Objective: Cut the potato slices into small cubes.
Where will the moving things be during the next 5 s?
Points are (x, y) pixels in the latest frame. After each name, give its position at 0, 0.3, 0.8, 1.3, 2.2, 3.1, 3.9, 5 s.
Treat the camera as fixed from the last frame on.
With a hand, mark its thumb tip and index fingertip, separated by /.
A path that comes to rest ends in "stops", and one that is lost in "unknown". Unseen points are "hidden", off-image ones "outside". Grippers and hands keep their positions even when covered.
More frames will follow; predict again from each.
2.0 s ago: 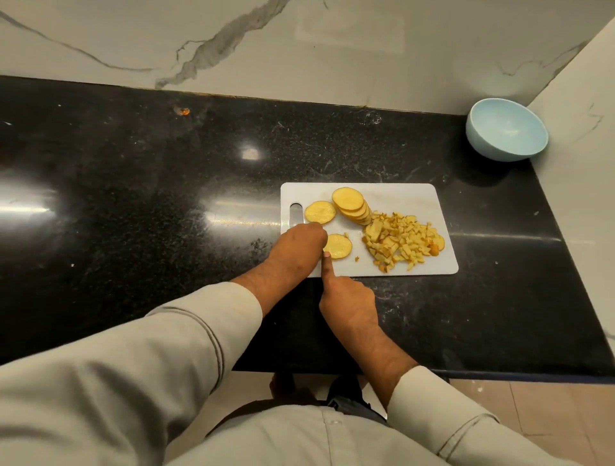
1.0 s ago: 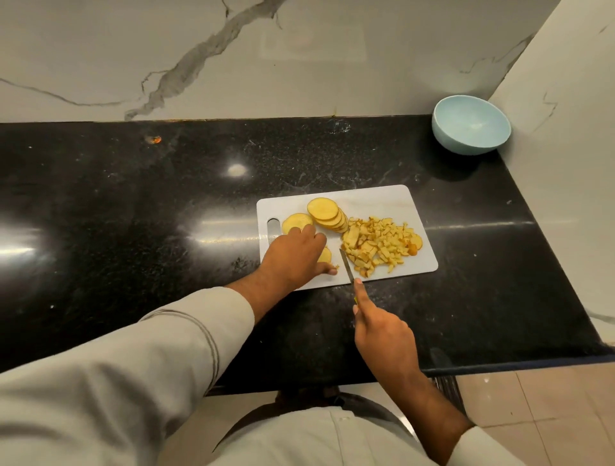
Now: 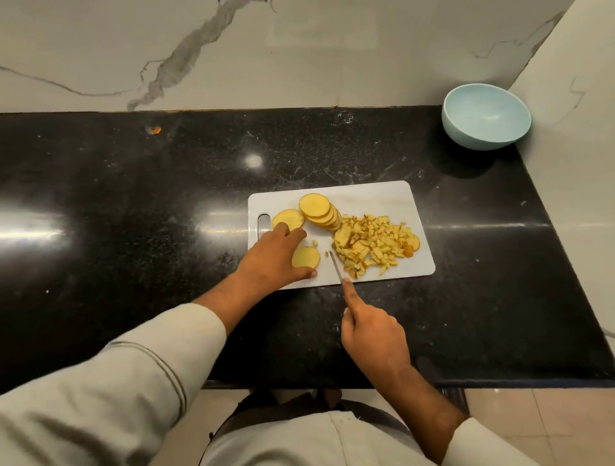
small kitchen knife: (340, 275) (326, 275) (326, 270) (325, 270) (326, 295) (318, 290) (318, 262) (321, 276)
left hand: (316, 274)/(303, 236) (320, 263)/(304, 243) (295, 286)/(304, 236) (319, 277)/(300, 239) (310, 284)/(300, 248) (304, 278)/(289, 270) (313, 278)/(309, 234) (314, 273)/(304, 253)
right hand: (346, 306)/(350, 268) (328, 310)/(335, 270) (324, 302)/(334, 266) (322, 303)/(332, 267) (322, 330)/(335, 294) (308, 325)/(325, 290) (314, 295)/(326, 260) (324, 318)/(329, 273)

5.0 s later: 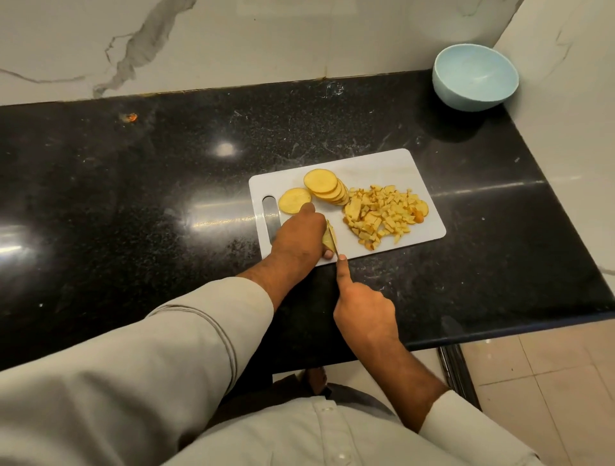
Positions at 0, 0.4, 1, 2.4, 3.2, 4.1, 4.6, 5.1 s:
small kitchen knife: (337, 252) (348, 265) (323, 227) (320, 235) (329, 260) (319, 244) (332, 272) (317, 247)
left hand: (329, 250)/(315, 231) (329, 250)/(314, 229) (316, 227)/(310, 226) (312, 230)/(307, 238) (317, 243)/(307, 229) (310, 240)/(305, 239) (314, 246)/(304, 233) (311, 241)/(303, 247)
right hand: (345, 293)/(346, 248) (356, 303)/(359, 261) (329, 265)/(327, 221) (332, 274)/(326, 228) (339, 302)/(338, 254) (330, 284)/(322, 237) (346, 314)/(343, 268) (331, 282)/(324, 239)

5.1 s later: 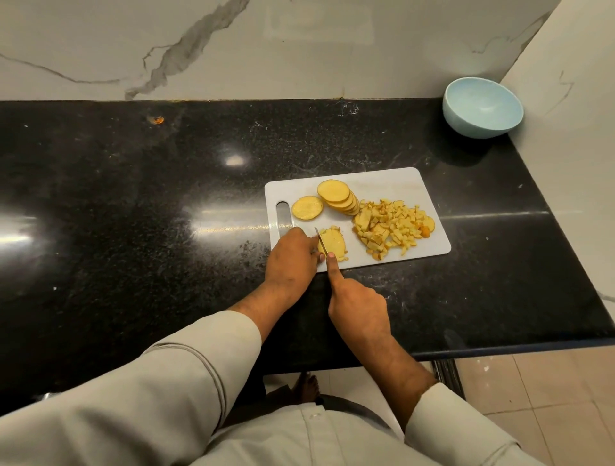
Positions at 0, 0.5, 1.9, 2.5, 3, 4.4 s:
small kitchen knife: (327, 253) (323, 250) (330, 243) (358, 232) (368, 226) (354, 241)
round potato slice: (332, 243) (332, 243) (340, 239) (365, 224) hidden hidden
round potato slice: (307, 208) (307, 208) (307, 208) (307, 208) (307, 208) (330, 235)
left hand: (321, 246)/(312, 252) (312, 250)/(312, 250) (308, 246)/(309, 206) (308, 246)/(325, 207) (313, 237)/(327, 206) (328, 243)/(328, 213)
right hand: (338, 288)/(334, 245) (336, 289)/(329, 244) (346, 277)/(338, 236) (376, 259)/(368, 224) (393, 249)/(375, 216) (366, 265)/(364, 229)

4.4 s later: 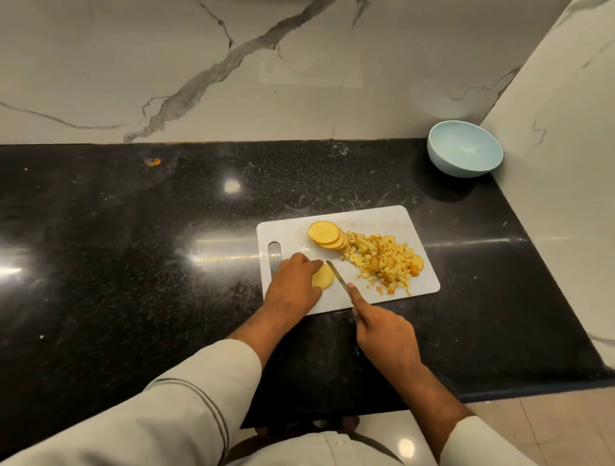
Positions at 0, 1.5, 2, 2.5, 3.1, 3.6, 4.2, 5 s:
small kitchen knife: (344, 283) (332, 279) (325, 270) (336, 303) (327, 276) (320, 265) (335, 311) (317, 264)
left hand: (319, 284)/(319, 254) (324, 291)/(315, 263) (320, 271)/(314, 269) (323, 287)/(314, 263) (321, 288)/(313, 269) (316, 273)/(310, 277) (323, 286)/(308, 269) (311, 280)/(305, 277)
right hand: (356, 308)/(353, 272) (341, 306)/(338, 270) (334, 291)/(328, 263) (347, 332)/(338, 296) (334, 308)/(333, 268) (329, 294)/(326, 259) (343, 348)/(340, 304) (328, 293)/(324, 258)

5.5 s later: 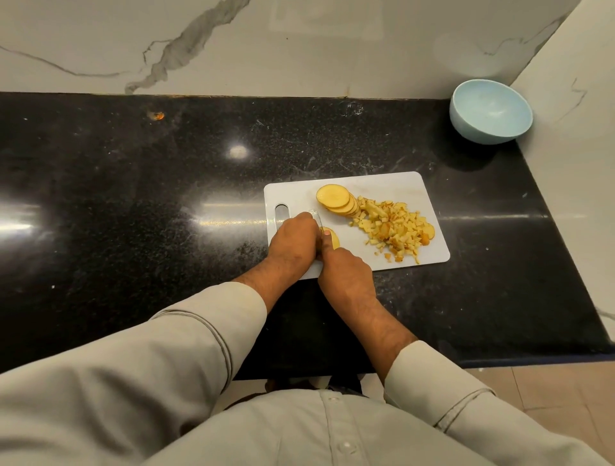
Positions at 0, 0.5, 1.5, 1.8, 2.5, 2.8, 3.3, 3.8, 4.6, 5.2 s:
small kitchen knife: (322, 228) (338, 283) (324, 251) (335, 283) (317, 237) (317, 241) (331, 280) (361, 255) (362, 250) (352, 251)
left hand: (314, 239)/(309, 235) (321, 249)/(313, 238) (312, 247)/(310, 250) (316, 250)/(310, 251) (307, 243)/(309, 249) (308, 243)/(309, 246) (307, 247)/(312, 246) (330, 260)/(332, 224) (347, 243)/(321, 211) (330, 258)/(320, 231)
right hand: (329, 258)/(328, 223) (344, 323)/(345, 281) (330, 286)/(328, 243) (343, 323)/(341, 278) (324, 269)/(323, 230) (326, 276)/(323, 235) (340, 319)/(340, 277) (362, 284)/(369, 250) (370, 279)/(369, 244) (355, 276)/(359, 243)

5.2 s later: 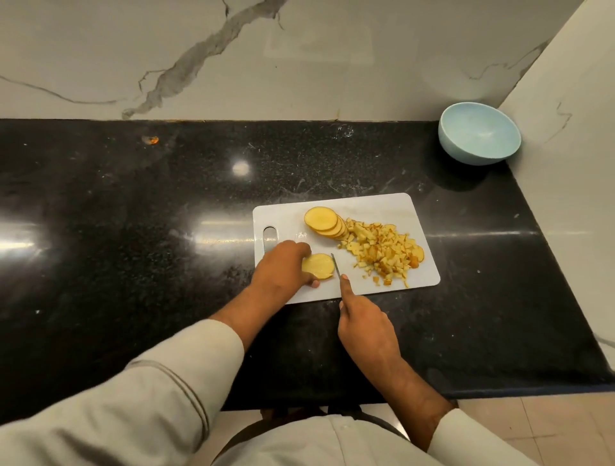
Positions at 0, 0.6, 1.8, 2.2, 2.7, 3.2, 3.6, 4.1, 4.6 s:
small kitchen knife: (339, 274) (346, 278) (346, 269) (340, 269) (340, 269) (335, 268) (337, 279) (333, 270) (326, 258)
left hand: (317, 281)/(308, 253) (308, 280)/(303, 249) (322, 285)/(308, 255) (319, 281)/(307, 255) (328, 282)/(320, 248) (327, 275)/(320, 259) (327, 273)/(318, 262) (322, 277)/(313, 263) (314, 260)/(310, 256)
right hand: (342, 300)/(347, 266) (349, 303)/(355, 270) (354, 293)/(354, 261) (349, 293)/(345, 262) (347, 294)/(347, 261) (341, 295)/(340, 260) (345, 315)/(343, 273) (344, 298)/(341, 260) (331, 289)/(329, 251)

